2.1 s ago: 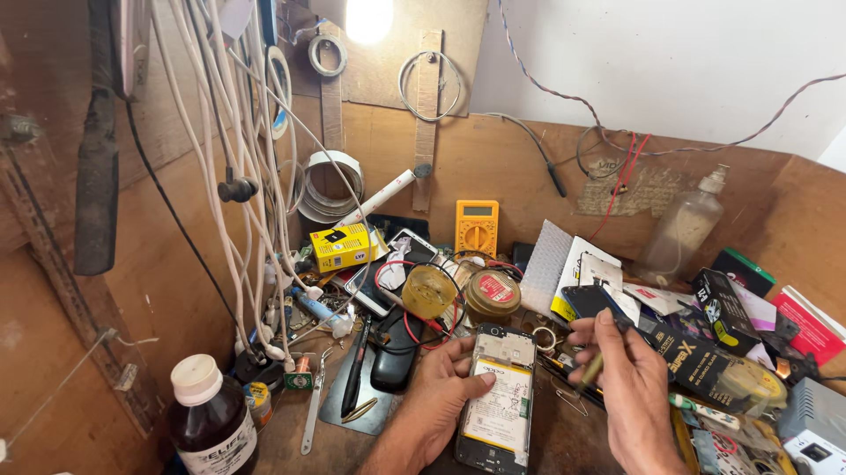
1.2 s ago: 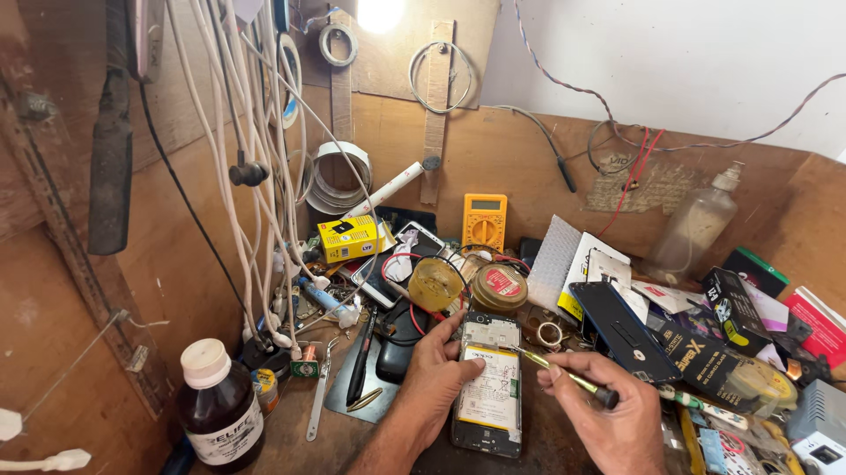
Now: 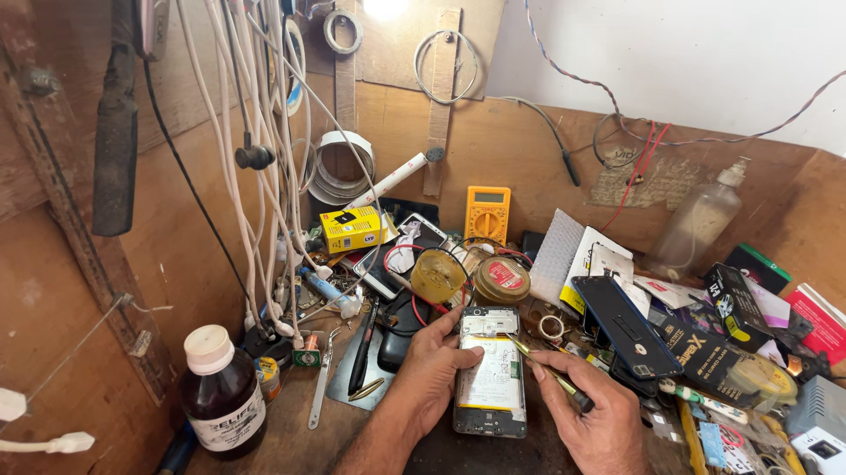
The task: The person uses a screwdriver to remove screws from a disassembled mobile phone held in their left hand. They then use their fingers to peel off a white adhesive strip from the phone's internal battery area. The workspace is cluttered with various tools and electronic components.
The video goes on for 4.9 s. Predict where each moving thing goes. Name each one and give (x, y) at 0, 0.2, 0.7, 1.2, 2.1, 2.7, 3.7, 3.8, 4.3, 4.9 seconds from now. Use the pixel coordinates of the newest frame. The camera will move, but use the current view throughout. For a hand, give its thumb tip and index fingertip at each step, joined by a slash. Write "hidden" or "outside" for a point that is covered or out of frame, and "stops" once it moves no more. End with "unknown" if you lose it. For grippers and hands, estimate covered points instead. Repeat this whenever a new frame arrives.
opened smartphone with white battery: (490, 372) (490, 371) (490, 370) (487, 370) (491, 377) (496, 392) (495, 397) stops
gold screwdriver with black cap: (550, 371) (549, 370) (550, 369) (552, 367) (575, 359) (577, 313) (523, 291) (522, 290) (512, 295) (512, 296)
silver phone motherboard cover plate: (490, 322) (490, 320) (491, 319) (491, 316) (496, 322) (499, 341) (498, 346) (497, 346) (494, 344) (501, 348)
left hand: (481, 354)/(473, 306) (480, 354)/(472, 307) (480, 354)/(473, 307) (479, 352)/(471, 306) (480, 357)/(469, 301) (486, 370)/(484, 316) (487, 370)/(497, 330) stops
right hand: (541, 376)/(542, 356) (540, 375)/(538, 355) (540, 374)/(535, 353) (543, 371)/(535, 352) (574, 358)/(563, 348) (575, 319)/(566, 304) (513, 303)/(544, 252) (512, 303)/(543, 253) (498, 308)/(523, 257) (513, 293)/(519, 277)

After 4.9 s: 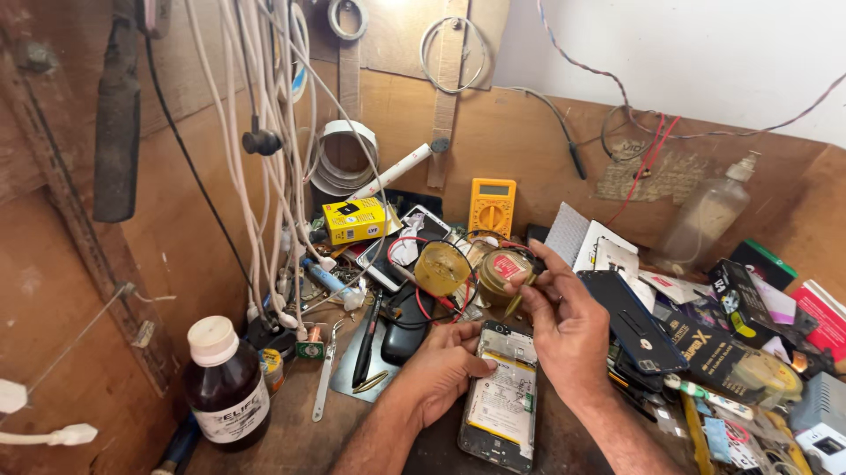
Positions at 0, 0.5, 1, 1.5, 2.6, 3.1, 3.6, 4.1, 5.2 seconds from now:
opened smartphone with white battery: (502, 396) (502, 396) (502, 396) (501, 394) (502, 394) (503, 394) (503, 395) (504, 395) (488, 342)
gold screwdriver with black cap: (521, 292) (522, 292) (521, 290) (519, 290) (517, 291) (520, 295) (522, 296) (539, 293) (608, 302)
left hand: (495, 368)/(507, 329) (495, 369)/(508, 330) (495, 370)/(508, 330) (495, 367)/(508, 331) (497, 367)/(509, 329) (497, 368)/(511, 332) (498, 368)/(511, 332) (497, 369)/(509, 332) (496, 334)/(521, 301)
right hand: (522, 288)/(529, 272) (523, 283)/(530, 262) (529, 278)/(531, 245) (520, 284)/(531, 256) (513, 293)/(522, 260) (520, 281)/(531, 249) (528, 286)/(537, 252) (546, 292)/(564, 250) (621, 301)/(660, 269)

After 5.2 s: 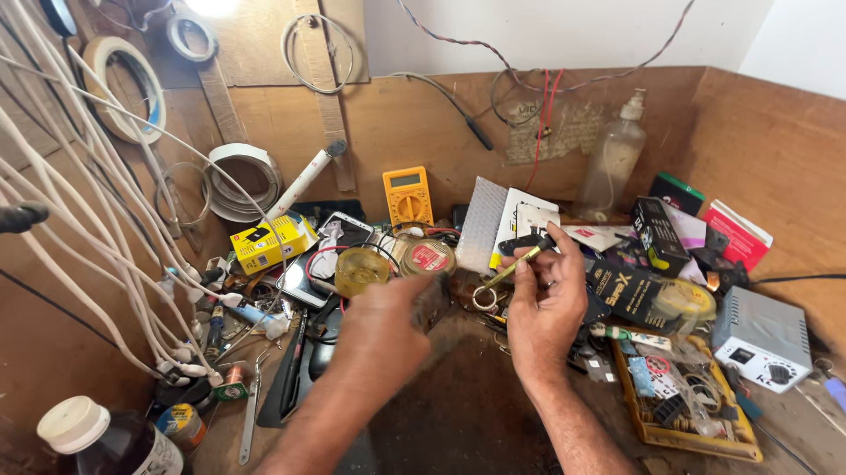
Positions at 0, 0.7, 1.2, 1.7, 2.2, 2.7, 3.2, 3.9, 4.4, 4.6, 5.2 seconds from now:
opened smartphone with white battery: (403, 336) (396, 362) (392, 366) (411, 350) (411, 377) (414, 380) (417, 376) (413, 374) (407, 367) stops
gold screwdriver with black cap: (510, 269) (521, 269) (519, 271) (511, 275) (503, 275) (489, 324) (492, 323) (509, 336) (495, 330) (491, 321) (491, 322)
silver phone motherboard cover plate: hidden hidden hidden (434, 310) (431, 328) (430, 330) (431, 330) (425, 324) (414, 317) stops
left hand: (410, 327)/(429, 287) (434, 354)/(457, 312) (427, 351)/(450, 309) (414, 335)/(421, 284) (430, 357)/(426, 325) (453, 375)/(399, 307) (449, 378)/(399, 306) (444, 366)/(395, 304) (434, 353)/(404, 316) stops
right hand: (522, 265)/(549, 226) (526, 264)/(555, 231) (522, 263)/(552, 231) (518, 267)/(549, 233) (489, 280)/(507, 249) (492, 334)/(502, 316) (507, 329)/(494, 309) (499, 342)/(506, 328) (479, 331)/(486, 321) (483, 324)/(483, 317) (489, 320)/(481, 325)

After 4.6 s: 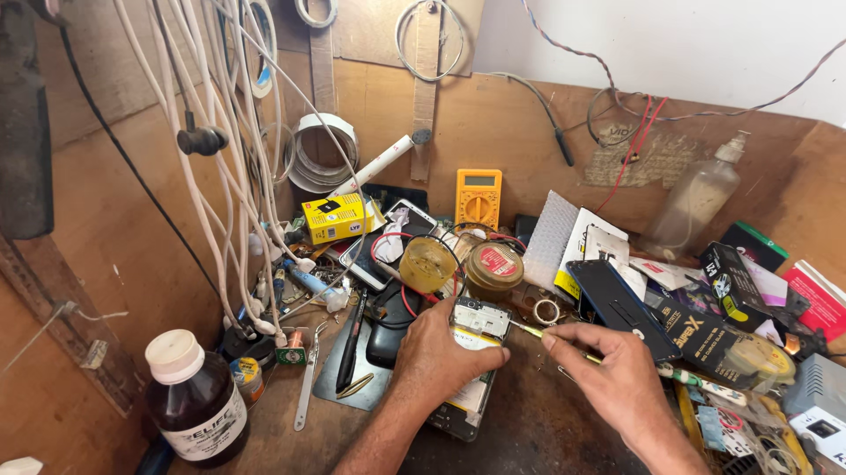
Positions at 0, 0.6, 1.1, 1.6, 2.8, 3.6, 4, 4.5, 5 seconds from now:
opened smartphone with white battery: (468, 369) (472, 372) (474, 372) (474, 374) (473, 374) (475, 378) (475, 378) (467, 388) (469, 385)
silver phone motherboard cover plate: (481, 319) (487, 322) (488, 321) (492, 323) (493, 324) (497, 330) (501, 337) (494, 345) (491, 346)
left hand: (502, 357)/(468, 311) (505, 364)/(472, 316) (514, 359)/(453, 300) (530, 358)/(459, 307) (518, 343)/(463, 319) (520, 353)/(466, 324) (521, 357)/(466, 323) (514, 365)/(462, 329) (508, 366)/(455, 305)
right hand: (552, 344)/(550, 337) (558, 341)/(545, 345) (561, 343)/(547, 346) (561, 346)/(546, 348) (557, 345)/(544, 344) (567, 341)/(567, 335) (559, 353)/(569, 346) (554, 357)/(563, 343) (499, 346)/(512, 332)

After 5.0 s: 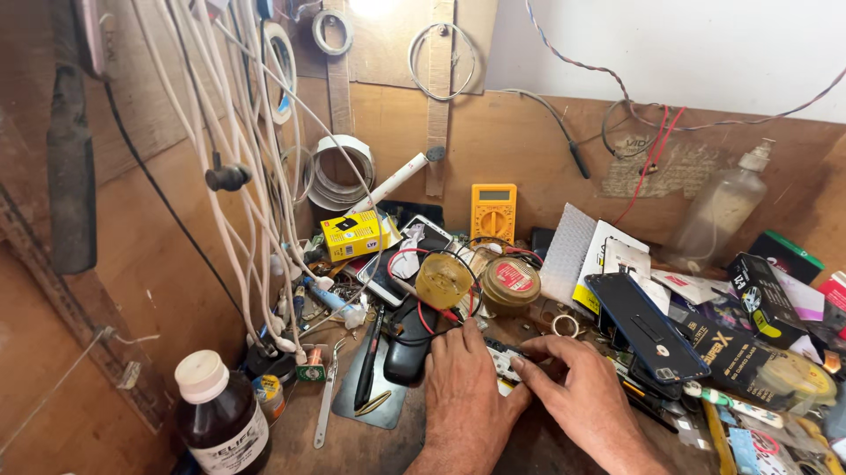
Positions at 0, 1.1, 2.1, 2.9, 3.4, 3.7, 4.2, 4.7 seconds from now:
silver phone motherboard cover plate: (506, 362) (501, 356) (501, 357) (501, 356) (499, 356) (490, 354) stops
left hand: (523, 382)/(468, 321) (509, 412)/(448, 322) (511, 414)/(450, 324) (512, 411)/(450, 324) (509, 411)/(449, 323) (506, 407)/(443, 326) stops
right hand: (514, 362)/(527, 347) (510, 374)/(520, 340) (521, 355)/(519, 341) (525, 353)/(524, 343) (503, 372)/(509, 357) (491, 391)/(496, 377) (492, 374)/(497, 367) (497, 367)/(506, 365)

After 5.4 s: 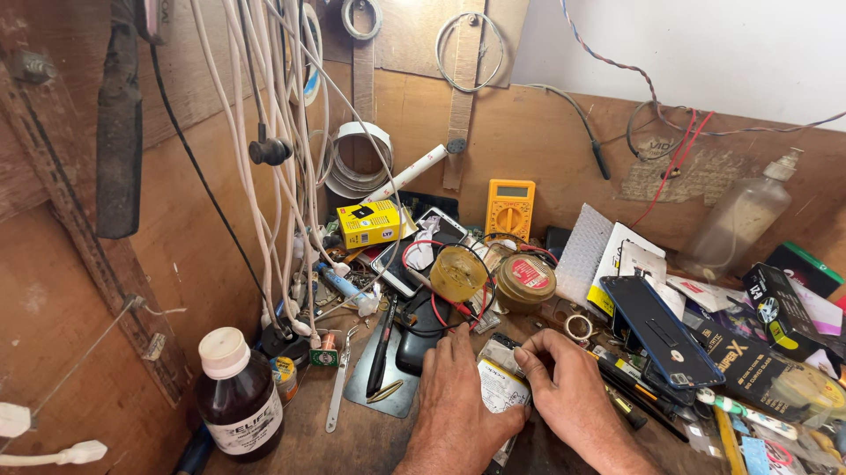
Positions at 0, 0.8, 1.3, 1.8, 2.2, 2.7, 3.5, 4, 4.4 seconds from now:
left hand: (520, 414)/(459, 323) (519, 415)/(463, 323) (521, 414)/(464, 321) (521, 417)/(462, 324) (520, 415)/(461, 327) (521, 417)/(461, 326) (522, 417)/(461, 328) (524, 418)/(464, 328) (503, 383)/(493, 348)
right hand: (519, 354)/(529, 356) (525, 345)/(533, 355) (529, 344)/(534, 355) (536, 335)/(537, 329) (518, 344)/(510, 321) (515, 340)/(509, 326) (526, 348)/(526, 328) (532, 343)/(539, 332) (532, 341)/(539, 329)

